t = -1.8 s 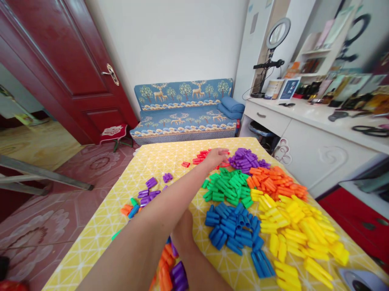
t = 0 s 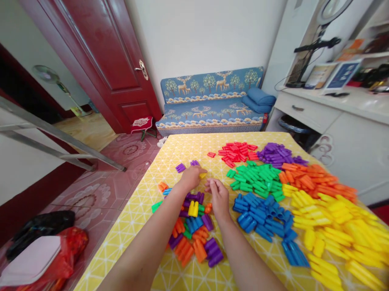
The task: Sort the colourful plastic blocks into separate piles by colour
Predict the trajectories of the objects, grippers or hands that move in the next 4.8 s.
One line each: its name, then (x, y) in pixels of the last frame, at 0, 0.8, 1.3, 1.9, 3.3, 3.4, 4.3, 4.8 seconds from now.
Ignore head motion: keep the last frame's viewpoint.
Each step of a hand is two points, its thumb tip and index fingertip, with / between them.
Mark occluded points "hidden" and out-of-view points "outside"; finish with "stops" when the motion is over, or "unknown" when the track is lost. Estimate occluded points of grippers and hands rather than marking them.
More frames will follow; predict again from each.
yellow three-tube block: (203, 175) (289, 199) hidden hidden hidden hidden hidden hidden
left hand: (198, 178)/(207, 172) (289, 206)/(298, 193) (341, 229)/(359, 237) (186, 191)/(189, 187) (183, 200)/(179, 197) stops
right hand: (213, 180)/(207, 181) (214, 182)/(214, 177) (215, 183)/(213, 179) (211, 183)/(208, 181) (195, 197)/(190, 189) stops

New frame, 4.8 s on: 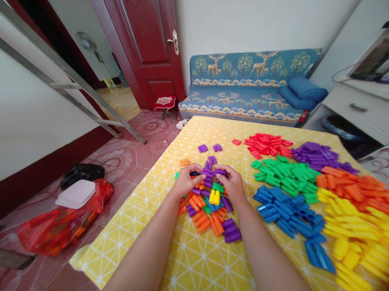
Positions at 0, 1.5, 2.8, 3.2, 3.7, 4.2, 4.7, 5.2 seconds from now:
purple tube block: (221, 173) (282, 139) hidden hidden hidden hidden hidden hidden
purple tube block: hidden (219, 179) (219, 179) (217, 180) (211, 182) (210, 180) (207, 177) (211, 180)
left hand: (206, 176)/(203, 173) (204, 174)/(204, 172) (205, 174)/(205, 172) (209, 187)/(212, 177) (206, 182)/(209, 176) (208, 183)/(209, 175) (204, 174)/(206, 175) (207, 179)/(209, 177)
right hand: (218, 174)/(215, 168) (276, 142)/(281, 138) (223, 188)/(217, 171) (221, 183)/(217, 177) (212, 187)/(211, 181) (212, 186)/(215, 172) (215, 187)/(212, 190) (213, 185)/(211, 174)

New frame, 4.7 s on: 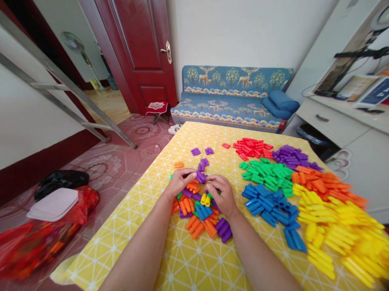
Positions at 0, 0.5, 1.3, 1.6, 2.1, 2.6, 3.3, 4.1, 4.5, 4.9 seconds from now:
small orange tube block: (223, 191) (223, 191) (223, 191) (223, 191) (223, 191) (223, 191) (223, 191) (213, 196) (218, 185) (216, 185)
left hand: (198, 175)/(199, 176) (201, 179)/(202, 178) (198, 175)/(200, 174) (199, 175)/(200, 174) (199, 174)/(201, 174) (199, 175)/(200, 174) (199, 174)/(200, 174) (198, 173)/(198, 178) (202, 183)/(204, 181) (201, 185)/(204, 181)
right hand: (208, 186)/(206, 189) (206, 184)/(204, 174) unknown

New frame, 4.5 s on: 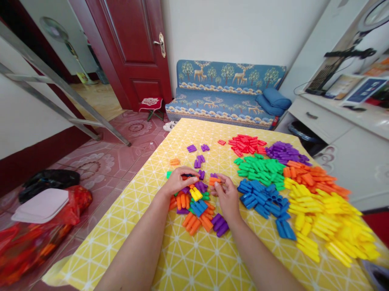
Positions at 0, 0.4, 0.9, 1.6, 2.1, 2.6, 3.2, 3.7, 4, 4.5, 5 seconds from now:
small orange tube block: (215, 181) (212, 181) (230, 159) hidden hidden hidden hidden hidden hidden hidden hidden
orange tube block: (192, 179) (192, 178) (193, 177) (193, 178) (193, 175) (197, 173) (274, 175) (286, 192) (293, 183) hidden hidden
left hand: (198, 179)/(200, 178) (198, 182)/(200, 177) (194, 169)/(196, 172) (195, 169)/(196, 173) (195, 174)/(197, 170) (198, 177)/(198, 167) (198, 175)/(198, 169) (197, 175)/(198, 170) (197, 175)/(198, 170) (197, 175)/(198, 170) (194, 170)/(195, 167)
right hand: (215, 182)/(216, 176) (215, 182)/(214, 179) (232, 159)/(233, 157) (314, 171)/(314, 170) (244, 172)/(240, 169) (197, 181)/(198, 165) (284, 173)/(282, 163) (294, 190)/(286, 181) (298, 185)/(295, 179) (317, 164)/(319, 161) (216, 184)/(214, 179)

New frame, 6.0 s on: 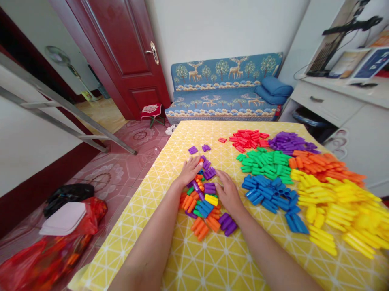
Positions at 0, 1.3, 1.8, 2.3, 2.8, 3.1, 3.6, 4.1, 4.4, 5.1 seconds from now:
orange three-tube block: hidden (202, 167) (209, 175) (215, 176) (300, 146) (322, 150) hidden hidden hidden hidden
blue three-tube block: (205, 209) (203, 177) (206, 185) (206, 185) hidden hidden hidden hidden hidden hidden
left hand: (203, 164)/(202, 157) (202, 172)/(202, 161) (208, 178)/(213, 170) (210, 181)/(213, 172) (208, 180)/(210, 176) (208, 180)/(210, 176) (208, 181)/(210, 177) (209, 187)/(211, 179) (209, 178)/(209, 176) (209, 178)/(208, 178)
right hand: (218, 183)/(214, 171) (210, 187)/(206, 179) (216, 181)/(214, 169) (219, 180)/(219, 176) (305, 147)/(310, 144) (327, 147)/(334, 150) (304, 144)/(302, 145) (218, 182)/(216, 179) (214, 188)/(211, 173) (219, 184)/(217, 176)

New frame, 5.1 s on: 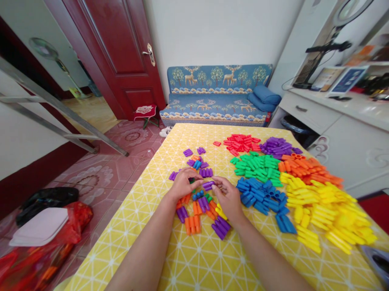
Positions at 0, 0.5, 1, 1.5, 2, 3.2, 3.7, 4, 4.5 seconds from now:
purple two-tube block: (208, 186) (287, 147) hidden hidden hidden hidden hidden hidden hidden
purple four-tube block: (221, 228) (221, 228) (221, 228) (213, 223) (203, 182) (206, 184) (210, 182) (205, 183) hidden
left hand: (204, 181)/(203, 181) (201, 179)/(202, 180) (201, 178)/(202, 179) (164, 159)/(177, 161) (187, 170)/(187, 174) (190, 170)/(190, 169) (190, 176)/(195, 175) (189, 180)/(196, 175) (198, 182)/(199, 173)
right hand: (214, 186)/(212, 179) (286, 143)/(287, 142) (276, 146)/(274, 142) (209, 225)/(208, 195) (201, 182)/(206, 172) (205, 186)/(200, 176) (208, 183)/(204, 175) (206, 186)/(199, 173) (209, 177)/(209, 171)

